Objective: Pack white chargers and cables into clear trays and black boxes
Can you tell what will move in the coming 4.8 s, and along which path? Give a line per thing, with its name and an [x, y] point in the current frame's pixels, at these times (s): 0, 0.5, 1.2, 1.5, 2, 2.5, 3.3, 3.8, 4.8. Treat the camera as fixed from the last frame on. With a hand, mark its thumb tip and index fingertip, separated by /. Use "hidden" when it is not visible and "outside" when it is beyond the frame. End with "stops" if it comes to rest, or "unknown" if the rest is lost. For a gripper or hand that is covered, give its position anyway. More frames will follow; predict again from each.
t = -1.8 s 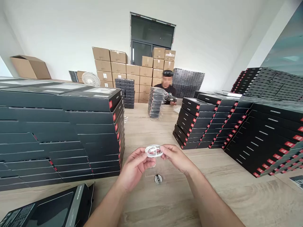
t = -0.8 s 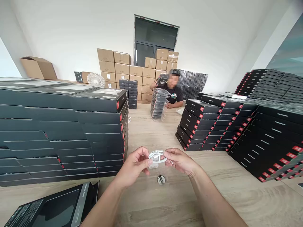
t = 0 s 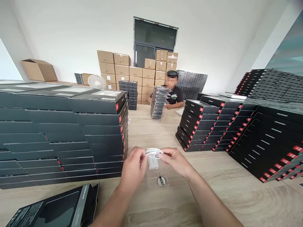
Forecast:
coiled white cable: [154, 153] [154, 161] [153, 153] [157, 154] [157, 152] [160, 153] [152, 158] [153, 161] [150, 164]
clear tray with white charger: [157, 172] [157, 172] [157, 172] [157, 172] [157, 172] [150, 153] [144, 151] [146, 152] [141, 157]
left hand: [149, 155]/[146, 160] [156, 156]/[155, 163] [154, 152]/[154, 157] [158, 155]/[158, 159] [152, 172]/[146, 154] [149, 156]/[142, 148] [149, 153]/[143, 149] [152, 156]/[147, 148] [150, 157]/[146, 146]
right hand: [159, 155]/[157, 158] [160, 163]/[154, 160] [165, 149]/[164, 143] [160, 149]/[157, 152] [162, 147]/[161, 147] [164, 146]/[163, 145] [159, 152]/[153, 149] [156, 156]/[155, 151] [156, 155]/[158, 153]

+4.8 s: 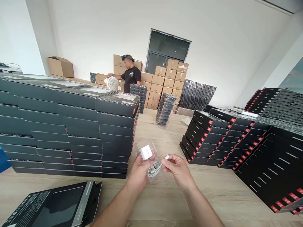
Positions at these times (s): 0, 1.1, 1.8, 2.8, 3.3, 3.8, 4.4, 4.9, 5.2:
coiled white cable: [154, 169] [157, 177] [156, 177] [155, 177] [159, 169] [160, 169] [164, 177] [163, 172] [162, 151]
clear tray with white charger: [150, 160] [155, 167] [153, 167] [154, 166] [160, 159] [163, 159] [172, 169] [177, 166] [182, 151]
black window box: [57, 204] [57, 204] [57, 204] [57, 204] [57, 204] [57, 204] [99, 210] [125, 214] [149, 198]
left hand: [156, 162]/[152, 151] [159, 170]/[159, 156] [157, 170]/[158, 156] [157, 168]/[157, 156] [161, 168]/[158, 156] [161, 173]/[158, 161] unknown
right hand: [162, 161]/[163, 160] [162, 159]/[157, 155] [163, 170]/[157, 155] [163, 164]/[158, 154] [165, 169]/[161, 161] [162, 173]/[161, 161] [176, 158]/[173, 151] [180, 155]/[176, 148] [186, 150]/[185, 143]

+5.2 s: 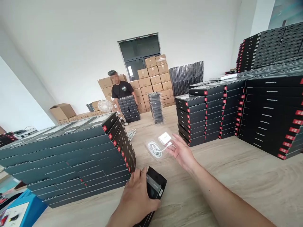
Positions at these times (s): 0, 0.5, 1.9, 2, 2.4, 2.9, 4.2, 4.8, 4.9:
coiled white cable: [154, 149] [162, 149] [154, 159] [152, 166] hidden hidden hidden hidden hidden
clear tray with white charger: [160, 144] [167, 141] [157, 150] [154, 156] [158, 163] [157, 161] [158, 164] [160, 154] [162, 152]
black window box: [151, 192] [155, 164] [154, 164] [151, 165] [153, 161] [154, 162] [156, 164] [159, 158] [161, 156]
left hand: [157, 201]/[150, 168] [160, 168]/[151, 145] [151, 158]/[141, 143] [151, 159]/[138, 143] [151, 158]/[147, 150] [149, 157]/[149, 150] [149, 156]/[153, 155] [154, 163]/[152, 146] [158, 168]/[155, 148]
right hand: [173, 140]/[173, 134] [178, 135]/[178, 130] [169, 141]/[168, 136] [167, 145]/[166, 141] [166, 148]/[168, 144] [165, 150]/[168, 148] [167, 150]/[164, 152] [168, 146]/[167, 141] [170, 143]/[168, 139]

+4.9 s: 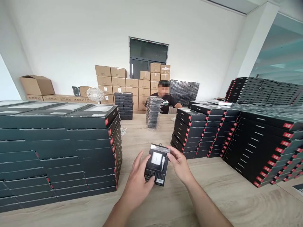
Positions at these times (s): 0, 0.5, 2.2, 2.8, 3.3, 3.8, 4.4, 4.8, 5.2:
coiled white cable: hidden hidden [128, 131] [170, 171] stops
clear tray with white charger: [157, 160] [150, 163] [129, 163] stops
black window box: [157, 165] [150, 169] [129, 169] stops
black window box: hidden hidden hidden [190, 110] [157, 180] [150, 207] outside outside outside
clear tray with white charger: hidden hidden hidden hidden [161, 165] [149, 193] hidden hidden hidden
left hand: [151, 178]/[151, 155] [148, 191]/[153, 168] unknown
right hand: [168, 153]/[165, 147] [158, 160]/[157, 153] [133, 136]/[131, 137] [182, 128]/[184, 118] [166, 195]/[160, 185] [152, 218]/[154, 197] outside/[141, 207] outside/[142, 209] outside/[141, 212]

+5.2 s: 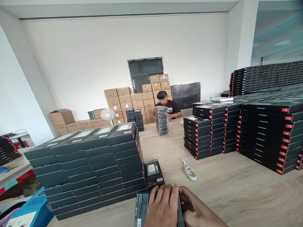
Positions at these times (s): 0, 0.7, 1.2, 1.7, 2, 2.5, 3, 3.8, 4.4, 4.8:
coiled white cable: [189, 172] [189, 172] [189, 172] [192, 172] [188, 161] [170, 163] [174, 169] [172, 172] [171, 169] [169, 168]
black window box: [159, 209] [167, 212] [140, 212] [119, 209] stops
clear tray with white charger: hidden hidden [167, 196] [177, 199] [185, 191] [187, 194] stops
left hand: [177, 207]/[179, 187] [172, 217]/[175, 184] [152, 218]/[153, 184] outside/[172, 209] outside/[191, 197] [172, 165]/[174, 167] [170, 167]/[173, 181] [169, 165]/[173, 172] [166, 163]/[169, 177] [163, 162]/[169, 174]
right hand: [183, 217]/[173, 199] [187, 200]/[179, 180] [179, 191]/[183, 189] [183, 166]/[186, 167] [185, 163]/[187, 162] [171, 151]/[166, 157] [177, 161]/[175, 154] [176, 158]/[176, 164] [174, 160]/[178, 165] [176, 170]/[180, 176]

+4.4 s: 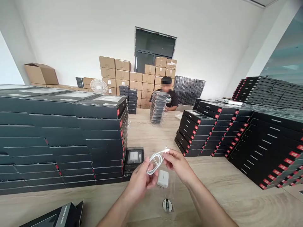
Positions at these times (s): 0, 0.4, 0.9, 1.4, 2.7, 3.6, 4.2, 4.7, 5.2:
coiled white cable: [155, 163] [153, 161] [157, 161] [149, 162] [143, 157] [151, 162] [166, 160] [181, 159] [169, 156]
clear tray with white charger: [165, 191] [165, 191] [165, 191] [165, 191] [165, 191] [165, 191] [165, 191] [165, 191] [156, 155]
left hand: [151, 156]/[150, 172] [148, 154]/[151, 169] [153, 155]/[156, 171] [148, 154]/[150, 168] [151, 159]/[145, 166] [155, 165]/[156, 169] [164, 165]/[163, 165] [155, 188]/[152, 193] [160, 158]/[152, 152]
right hand: [162, 154]/[164, 160] [161, 166]/[165, 173] [166, 167]/[163, 173] [157, 161]/[152, 158] [164, 159]/[164, 158] [155, 159]/[152, 164] [169, 145]/[165, 148] [182, 141]/[182, 149] [174, 144]/[169, 140]

